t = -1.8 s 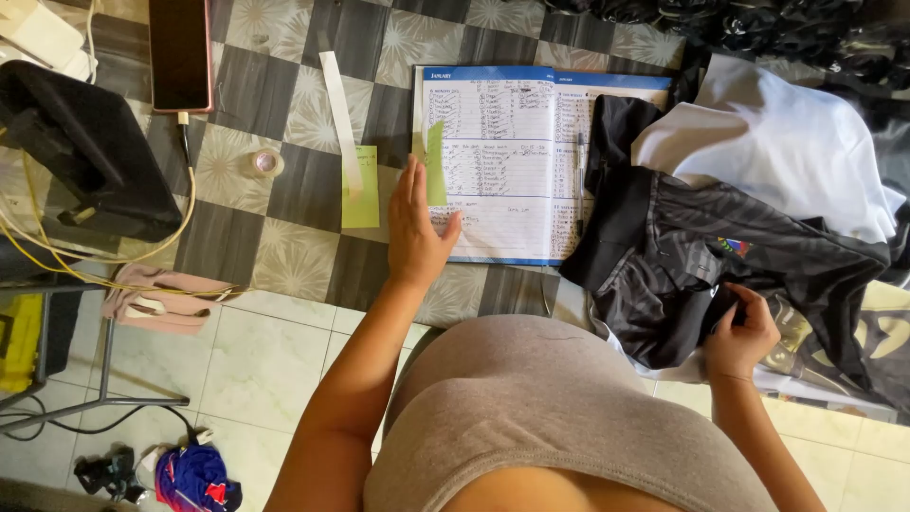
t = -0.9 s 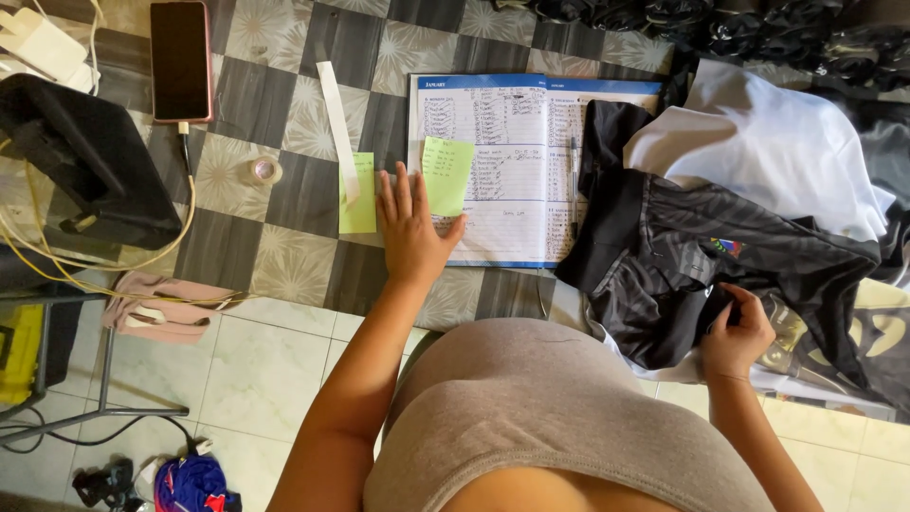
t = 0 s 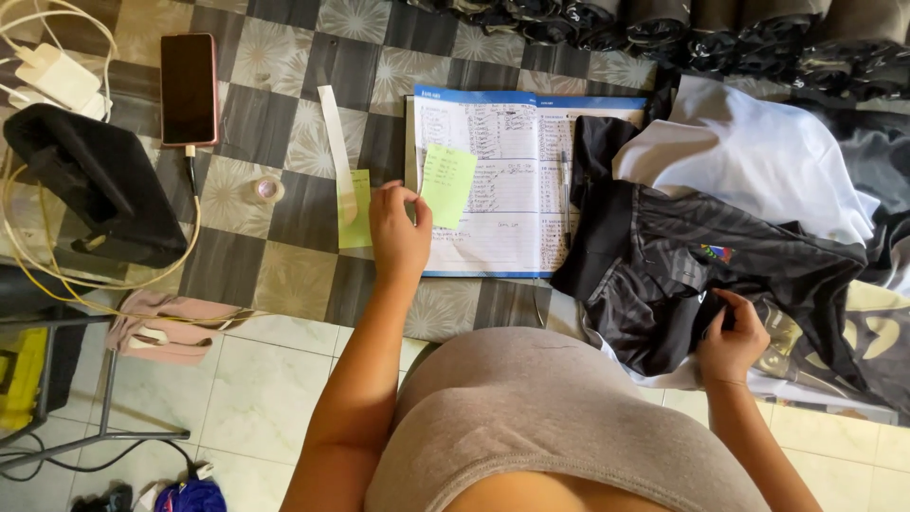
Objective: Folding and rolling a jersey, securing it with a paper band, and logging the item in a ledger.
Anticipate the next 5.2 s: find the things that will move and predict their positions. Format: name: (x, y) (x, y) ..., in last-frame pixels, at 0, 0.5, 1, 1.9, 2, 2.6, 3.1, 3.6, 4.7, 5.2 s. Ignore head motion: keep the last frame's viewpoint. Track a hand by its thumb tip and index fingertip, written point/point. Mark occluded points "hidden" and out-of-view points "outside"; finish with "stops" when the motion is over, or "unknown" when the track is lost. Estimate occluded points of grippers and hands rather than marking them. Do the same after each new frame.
green note with white back: (448, 185) (444, 186) (443, 186) (423, 168) (421, 165) (414, 165) stops
left hand: (418, 202)/(413, 205) (413, 203)/(404, 187) (424, 224)/(424, 191) (417, 203)/(415, 203) (416, 202)/(414, 200) (413, 201)/(412, 194) stops

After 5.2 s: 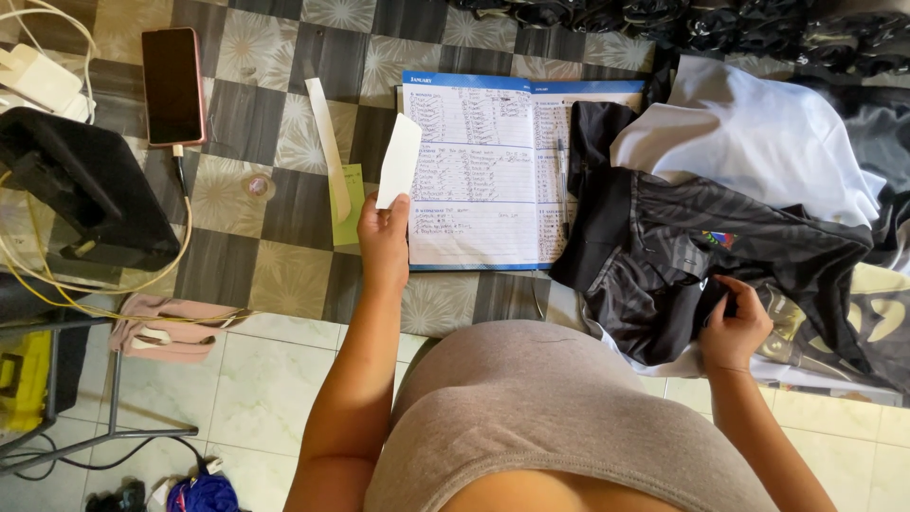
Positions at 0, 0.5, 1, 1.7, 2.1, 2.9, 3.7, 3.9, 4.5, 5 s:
green note with white back: (400, 161) (400, 161) (401, 161) (402, 162) (403, 162) (436, 184) (432, 180) (423, 172) (399, 165) (402, 162)
left hand: (402, 197)/(400, 185) (403, 197)/(400, 186) (404, 199)/(403, 190) (405, 199)/(402, 191) (406, 199)/(402, 190) (402, 215)/(409, 193) (415, 246)/(423, 215) (417, 244)/(411, 200) (416, 245)/(398, 199) (421, 240)/(370, 194)

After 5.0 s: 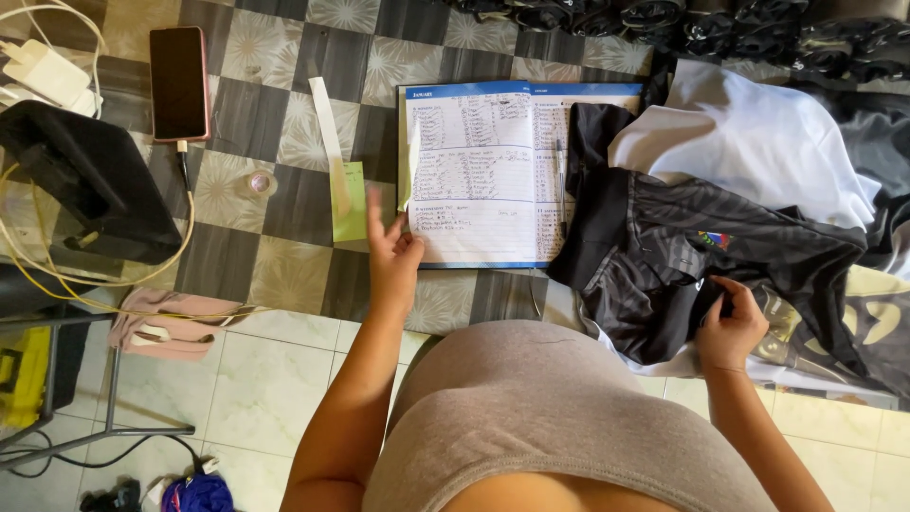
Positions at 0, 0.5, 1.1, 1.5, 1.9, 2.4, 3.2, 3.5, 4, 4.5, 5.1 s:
blue-edged ledger book: (500, 176) (531, 171) (548, 173) (534, 170) stops
green note with white back: (404, 159) (669, 127) (718, 164) stops
left hand: (421, 237)/(372, 191) (643, 247)/(656, 184) (625, 269)/(635, 232) (645, 279)/(662, 232) (641, 277)/(663, 232) (644, 275)/(664, 230) stops

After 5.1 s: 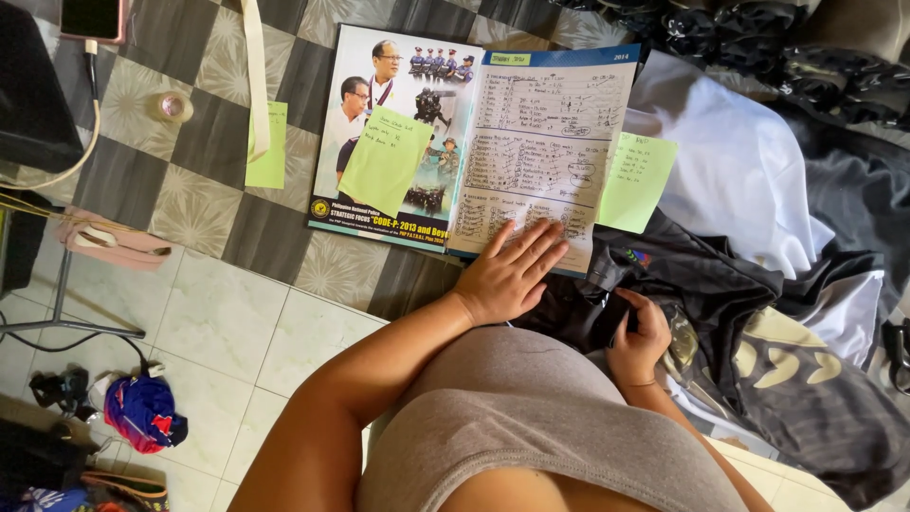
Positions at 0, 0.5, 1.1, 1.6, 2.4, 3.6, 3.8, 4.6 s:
blue-edged ledger book: (465, 148) (466, 147) (466, 147) (426, 170) stops
green note with white back: (636, 182) (636, 182) (635, 180) (312, 132) stops
black jersey with gold print: (700, 309) (700, 309) (700, 309) (700, 309) (648, 306) (784, 58) (699, 176) (632, 265)
left hand: (547, 283)/(570, 244) (547, 281)/(575, 252) (535, 291)/(558, 268) (362, 253)/(290, 219) (514, 417)/(545, 434) unknown
right hand: (629, 307)/(620, 295) (628, 306)/(620, 295) (626, 307)/(620, 294) (631, 313)/(625, 303) (545, 431)/(583, 421) outside outside (878, 456)/(884, 444)

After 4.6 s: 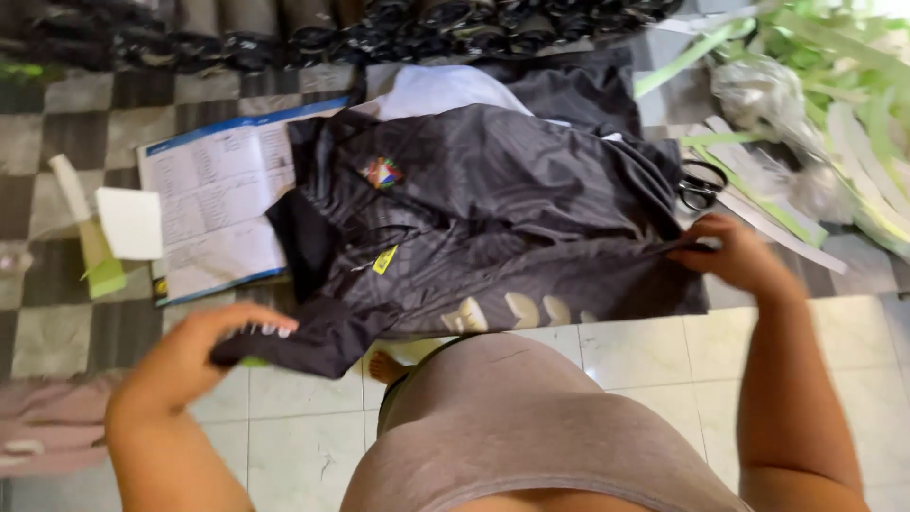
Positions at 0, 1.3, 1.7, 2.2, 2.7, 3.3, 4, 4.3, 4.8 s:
black jersey with gold print: (483, 228) (518, 159) (514, 242) (508, 247) (508, 245) (507, 242) (492, 253) stops
left hand: (265, 342)/(294, 324) (224, 151)/(230, 124) (321, 306)/(311, 257) (274, 348)/(301, 310) (343, 224)/(331, 196) (358, 232)/(344, 216) (333, 239)/(333, 224) (386, 271)/(363, 251) (350, 267)/(346, 241)
right hand: (680, 255)/(679, 244) (826, 196)/(838, 204) (723, 282)/(723, 264) (734, 291)/(740, 264) (423, 236)/(434, 221) (424, 233)/(437, 215) (398, 227)/(406, 217) (384, 307)/(375, 294) (415, 239)/(405, 228)

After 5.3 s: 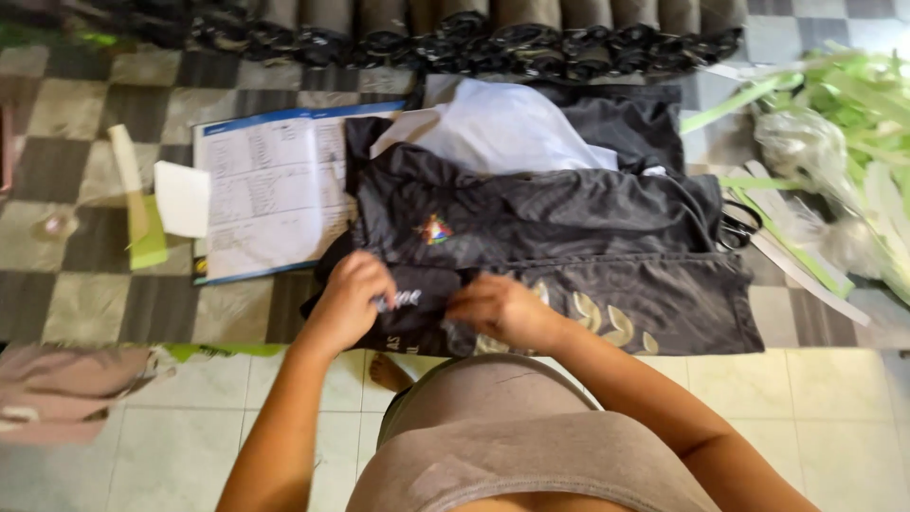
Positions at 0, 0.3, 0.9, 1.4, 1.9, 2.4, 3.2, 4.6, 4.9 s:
black jersey with gold print: (533, 259) (539, 262) (538, 238) (532, 280) (532, 282) (571, 280) (447, 285) (493, 251) (476, 222)
left hand: (378, 298)/(386, 304) (371, 213)/(394, 205) (366, 96)/(362, 93) (326, 305)/(349, 318) (417, 302)/(380, 229) (432, 273)/(425, 241) (334, 293)/(313, 269) (464, 224)/(458, 163) (420, 184)/(391, 160)
right hand: (460, 317)/(446, 316) (611, 189)/(600, 179) (723, 194)/(725, 189) (783, 330)/(744, 305) (720, 301)/(729, 296) (792, 301)/(794, 258) (537, 279)/(552, 243) (564, 231)/(574, 190) (558, 194)/(575, 168)

